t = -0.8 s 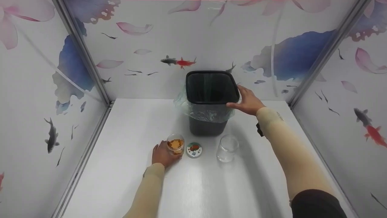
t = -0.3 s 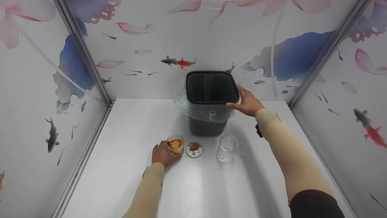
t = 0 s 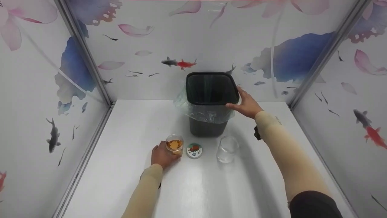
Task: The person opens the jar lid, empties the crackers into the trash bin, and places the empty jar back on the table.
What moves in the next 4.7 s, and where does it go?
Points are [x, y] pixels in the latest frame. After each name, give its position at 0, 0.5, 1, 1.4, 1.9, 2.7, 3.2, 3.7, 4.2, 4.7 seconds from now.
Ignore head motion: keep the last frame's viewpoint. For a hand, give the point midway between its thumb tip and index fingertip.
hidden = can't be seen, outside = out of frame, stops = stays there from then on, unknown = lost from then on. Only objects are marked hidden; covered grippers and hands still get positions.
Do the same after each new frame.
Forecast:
clear plastic cracker jar: [174, 146] [158, 134] [148, 118] [150, 100] [167, 83] [180, 83] [185, 83] [187, 85] stops
left hand: [177, 148] [163, 138] [154, 121] [157, 103] [170, 88] [181, 85] [185, 85] stops

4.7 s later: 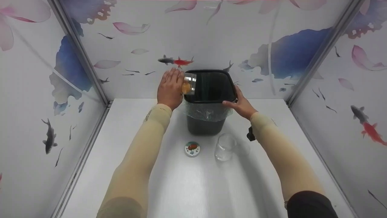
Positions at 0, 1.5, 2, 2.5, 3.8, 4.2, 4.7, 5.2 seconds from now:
clear plastic cracker jar: [186, 84] [191, 86] [192, 85] [191, 83] [162, 120] [167, 134] [170, 141] [170, 144]
left hand: [185, 83] [191, 81] [191, 81] [189, 79] [167, 123] [171, 136] [174, 144] [174, 146]

